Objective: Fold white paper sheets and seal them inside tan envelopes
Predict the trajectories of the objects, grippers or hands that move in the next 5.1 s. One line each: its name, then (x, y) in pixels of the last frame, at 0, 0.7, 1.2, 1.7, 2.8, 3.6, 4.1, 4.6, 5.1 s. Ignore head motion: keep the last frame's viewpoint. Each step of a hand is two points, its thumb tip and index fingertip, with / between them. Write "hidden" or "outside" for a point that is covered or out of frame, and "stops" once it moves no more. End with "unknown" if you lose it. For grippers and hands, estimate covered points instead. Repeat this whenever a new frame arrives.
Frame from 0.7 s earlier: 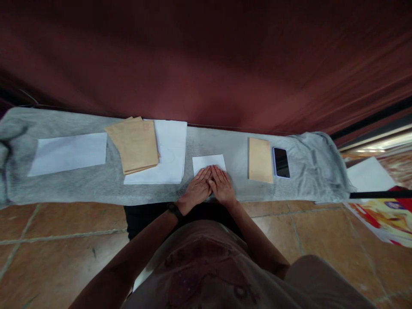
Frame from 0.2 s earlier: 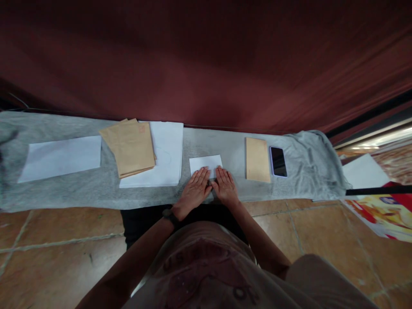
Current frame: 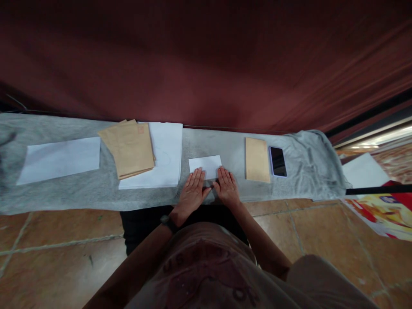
left hand: (209, 189)/(204, 173) (204, 187)/(197, 173) (214, 192)/(212, 177) (209, 191)/(210, 176) (204, 189)/(200, 174) (206, 184)/(207, 171) (203, 178)/(201, 165) (200, 177)/(193, 164) (205, 175)/(202, 163)
right hand: (214, 183)/(218, 170) (217, 183)/(221, 169) (218, 182)/(221, 170) (210, 186)/(210, 174) (215, 185)/(219, 172) (207, 180)/(207, 170) (207, 175)/(209, 164) (214, 174)/(220, 163) (215, 174)/(222, 163)

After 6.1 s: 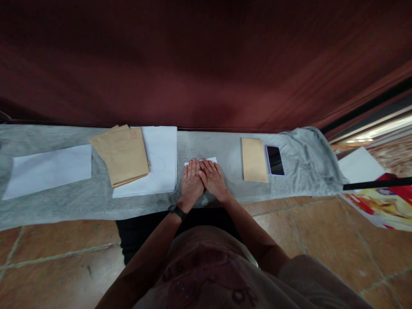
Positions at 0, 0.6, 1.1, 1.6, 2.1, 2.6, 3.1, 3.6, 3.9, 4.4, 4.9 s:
left hand: (200, 176)/(199, 162) (200, 175)/(193, 163) (200, 174)/(192, 163) (207, 178)/(202, 166) (200, 180)/(199, 166) (200, 178)/(196, 166) (200, 180)/(194, 167) (199, 187)/(192, 173) (205, 196)/(207, 181) (204, 198)/(199, 182) (200, 198)/(193, 183)
right hand: (200, 173)/(200, 163) (205, 170)/(207, 159) (210, 171)/(215, 160) (212, 171)/(215, 160) (199, 175)/(198, 165) (204, 172)/(206, 160) (212, 172)/(216, 160) (218, 174)/(221, 163) (203, 189)/(202, 177) (212, 188)/(214, 175) (218, 187)/(220, 174)

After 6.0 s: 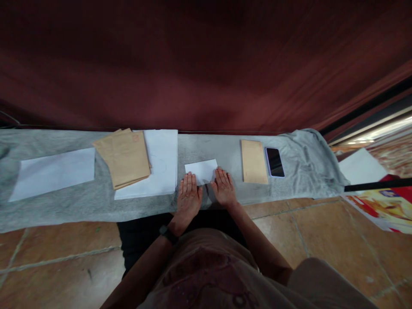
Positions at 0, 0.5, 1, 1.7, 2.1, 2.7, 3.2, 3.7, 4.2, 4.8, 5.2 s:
folded white paper sheet: (202, 173) (202, 173) (200, 173) (206, 160) (204, 172) stops
left hand: (200, 189)/(195, 175) (200, 179)/(199, 166) unknown
right hand: (212, 182)/(215, 170) (203, 175)/(205, 165) (206, 175)/(209, 163) (213, 167)/(204, 164) unknown

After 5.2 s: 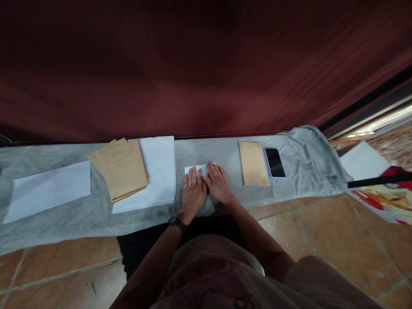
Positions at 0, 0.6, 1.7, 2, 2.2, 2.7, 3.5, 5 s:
left hand: (203, 184)/(200, 171) (205, 183)/(200, 170) (213, 178)/(205, 165) (207, 179)/(197, 166) (203, 181)/(192, 169) (202, 183)/(194, 170) (208, 191)/(207, 178) (204, 185)/(202, 172)
right hand: (205, 178)/(207, 167) (216, 188)/(214, 177) (220, 188)/(215, 179) (220, 188)/(215, 179) (220, 188)/(215, 179) (210, 178)/(209, 168) (217, 191)/(213, 181) (221, 194)/(214, 185)

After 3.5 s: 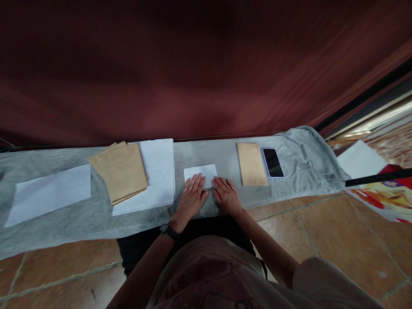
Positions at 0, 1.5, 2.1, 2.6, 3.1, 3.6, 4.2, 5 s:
left hand: (207, 192)/(205, 179) (203, 186)/(200, 173) (203, 200)/(203, 186) (201, 204)/(199, 189) (201, 201)/(198, 187) (206, 193)/(206, 181) (202, 185)/(205, 183) (188, 186)/(186, 185)
right hand: (215, 192)/(212, 182) (220, 195)/(213, 186) (217, 193)/(212, 186) (209, 197)/(208, 186) (218, 195)/(215, 184) (217, 185)/(214, 178) (215, 181)/(214, 176) (214, 183)/(217, 171)

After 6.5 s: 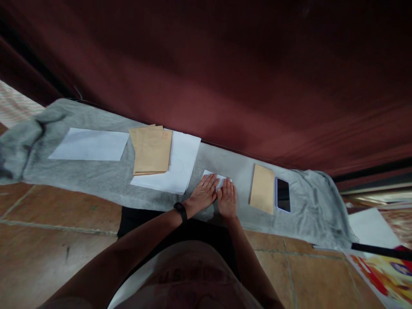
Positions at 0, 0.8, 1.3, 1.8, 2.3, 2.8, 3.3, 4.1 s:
left hand: (216, 192)/(218, 181) (212, 188)/(209, 174) stops
right hand: (219, 191)/(224, 180) (222, 193)/(229, 182) (212, 188)/(215, 178) (218, 189)/(223, 178) stops

